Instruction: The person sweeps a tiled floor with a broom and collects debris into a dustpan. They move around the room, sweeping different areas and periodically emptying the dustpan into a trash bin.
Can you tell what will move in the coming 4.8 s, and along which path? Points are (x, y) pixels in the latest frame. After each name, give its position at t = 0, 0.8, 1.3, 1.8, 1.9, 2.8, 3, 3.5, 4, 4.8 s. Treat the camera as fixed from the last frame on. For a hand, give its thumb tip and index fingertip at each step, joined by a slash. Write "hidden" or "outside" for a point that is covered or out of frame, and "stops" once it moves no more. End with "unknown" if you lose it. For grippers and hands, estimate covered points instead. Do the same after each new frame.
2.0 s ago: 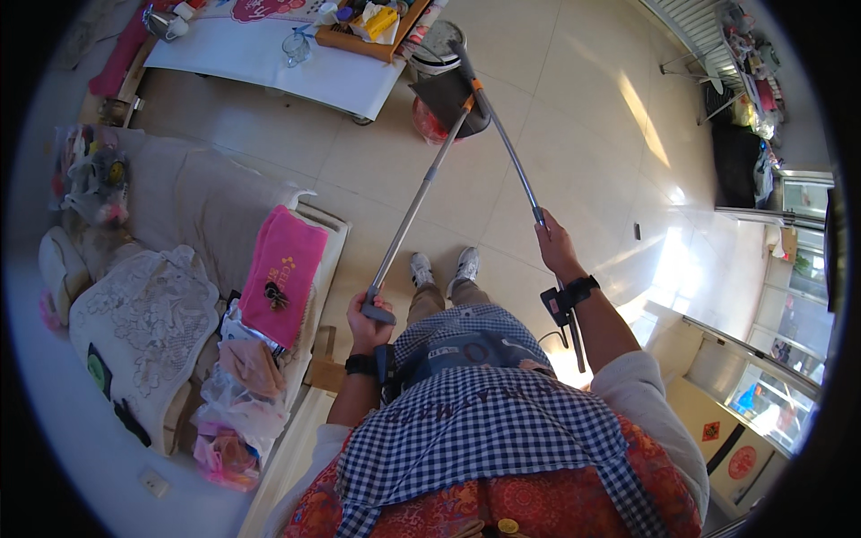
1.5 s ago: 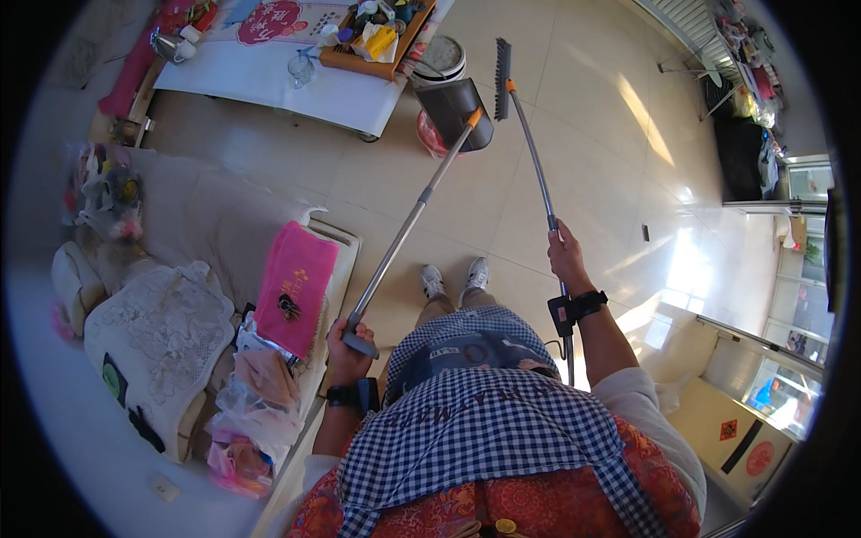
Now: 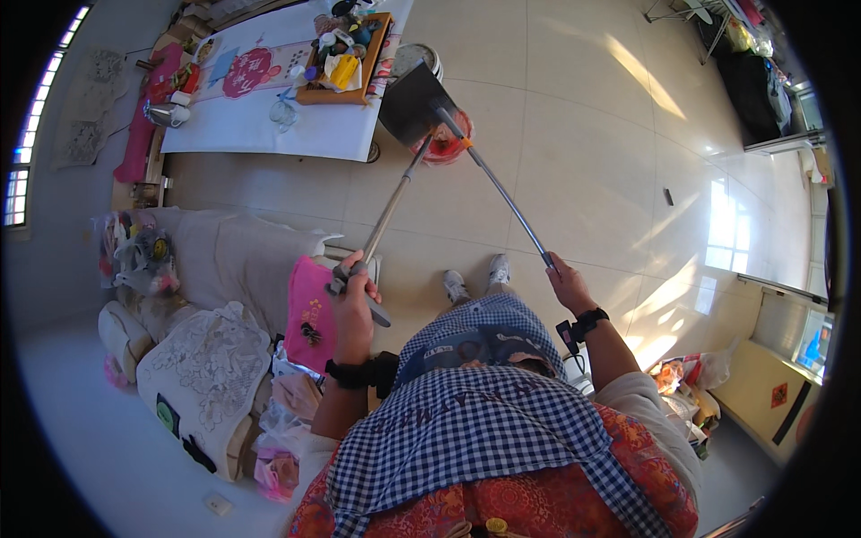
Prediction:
grey broom with metal handle: (468, 145) (473, 153) (473, 153) (497, 158) (484, 155) (469, 164) (460, 138) (459, 161) (539, 195) (565, 193)
grey long-handled dustpan: (413, 106) (451, 81) (451, 79) (451, 82) (453, 81) (467, 83) (467, 89) (472, 93) (506, 92) (484, 118)
left hand: (359, 273)/(362, 255) (404, 238)/(399, 227) (383, 259)/(377, 245) (368, 255)/(365, 242) (373, 251)/(370, 238) (322, 226)/(331, 212) (310, 225)/(320, 212) (302, 227)/(314, 215) (331, 244)/(340, 228) (391, 192)/(391, 189)
right hand: (549, 269)/(550, 252) (549, 253)/(548, 241) (547, 253)/(547, 242) (561, 282)/(563, 268) (559, 285)/(560, 269) (526, 290)/(528, 274) (520, 266)/(523, 251) (515, 272)/(516, 258) (564, 328)/(569, 312) (563, 315)/(566, 308)

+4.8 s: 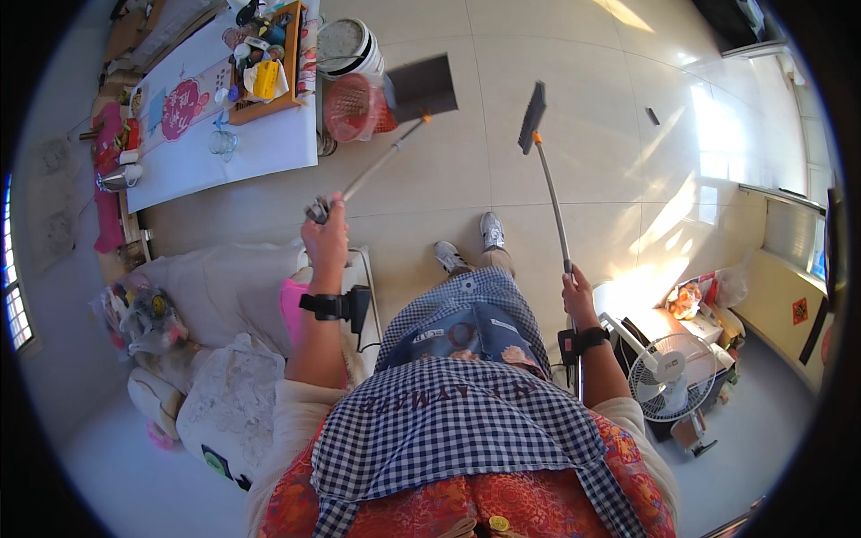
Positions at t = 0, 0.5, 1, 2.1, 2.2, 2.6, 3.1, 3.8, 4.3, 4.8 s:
grey broom with metal handle: (538, 141) (491, 55) (456, 39) (422, 86) (433, 98) (390, 113) (387, 159) (457, 116) (455, 22) (452, 90)
grey long-handled dustpan: (421, 89) (444, 108) (406, 129) (395, 213) (405, 212) (418, 212) (410, 232) (423, 200) (434, 197) (435, 194)
left hand: (340, 203)/(341, 198) (393, 213)/(391, 206) (369, 236)/(366, 230) (409, 345)/(405, 340) (417, 347)/(413, 342) (447, 360)/(443, 354) (464, 378)/(460, 373) (455, 346)/(447, 340) (418, 322)/(413, 301) (400, 305)/(397, 291)
right hand: (563, 275)/(566, 264) (570, 165)/(570, 155) (555, 106)/(548, 91) (510, 116)/(499, 106) (534, 129)/(519, 118) (477, 122)/(464, 116) (510, 160)/(488, 153) (580, 124)/(566, 114) (538, 48)/(536, 45) (549, 137)/(545, 129)

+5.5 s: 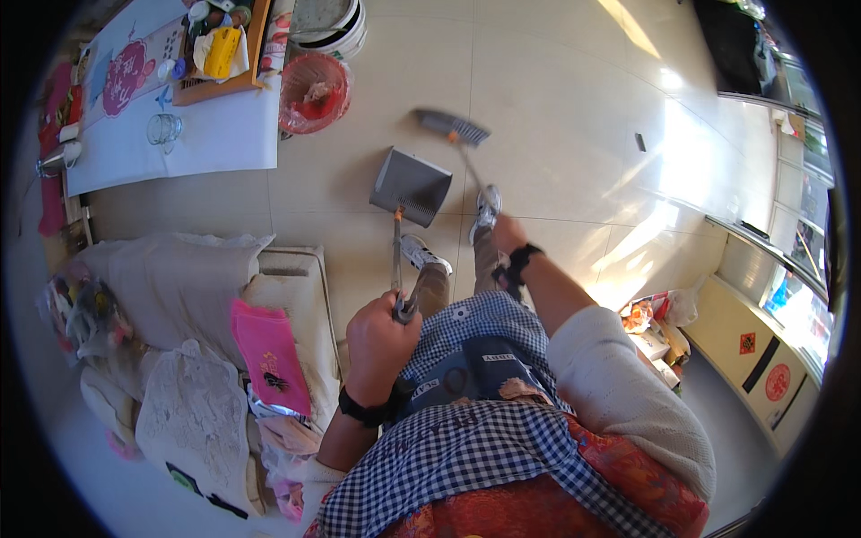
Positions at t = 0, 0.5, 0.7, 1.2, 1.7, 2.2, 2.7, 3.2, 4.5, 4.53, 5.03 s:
grey broom with metal handle: (455, 139) (449, 155) (460, 137) (414, 215) (421, 175) (443, 72) (443, 18) (434, 21) (456, 63) (459, 63) (477, 27)
grey long-handled dustpan: (410, 187) (407, 192) (399, 201) (398, 204) (395, 193) (400, 113) (408, 103) stops
white paper tissue: (203, 50) (203, 50) (203, 50) (203, 50) (203, 50) (203, 50) (203, 50) (203, 50) outside outside (302, 1)
left hand: (410, 308)/(403, 297) (393, 320)/(385, 313) (386, 326)/(378, 318) (387, 312)/(377, 308) (371, 326)/(362, 319) (437, 180)/(411, 155) (369, 125)/(358, 115) (216, 67)/(203, 74) outside outside (295, 18)/(304, 18)
right hand: (496, 226)/(497, 226) (529, 256)/(528, 255) (507, 216)/(505, 217) (503, 296)/(501, 296) (537, 292)/(529, 284) (564, 258)/(560, 252) (583, 242)/(587, 251) (617, 185)/(630, 207) (583, 226)/(598, 253) (586, 226)/(600, 252) (616, 210)/(634, 239)

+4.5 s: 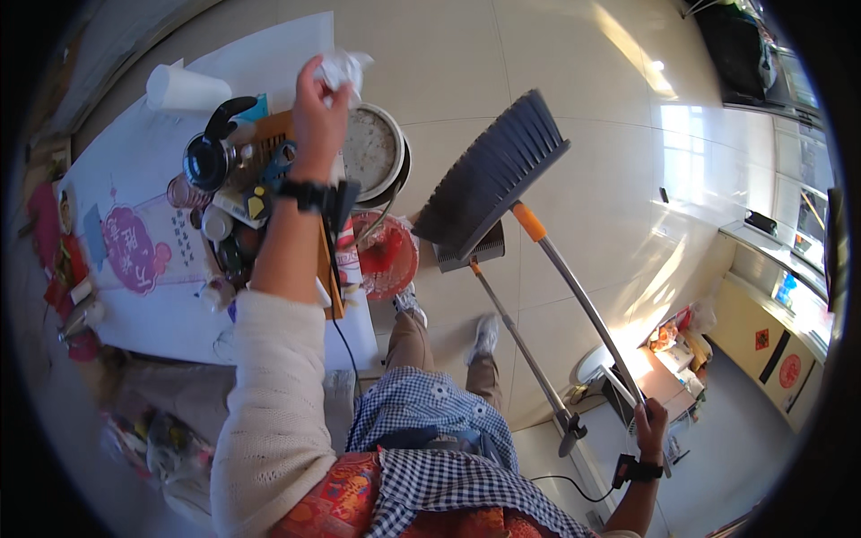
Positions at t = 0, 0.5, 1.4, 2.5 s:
grey broom with metal handle: (530, 223) (554, 194) (561, 220) (570, 244)
white paper tissue: (343, 75) (386, 240) (370, 356) (356, 358)
left hand: (342, 82)/(333, 73) (368, 236)/(373, 224) (392, 330)/(395, 246) (319, 285)/(354, 264)
right hand: (637, 405)/(642, 417) (657, 381)/(665, 392) (644, 428)/(646, 439) (636, 444)/(637, 452)

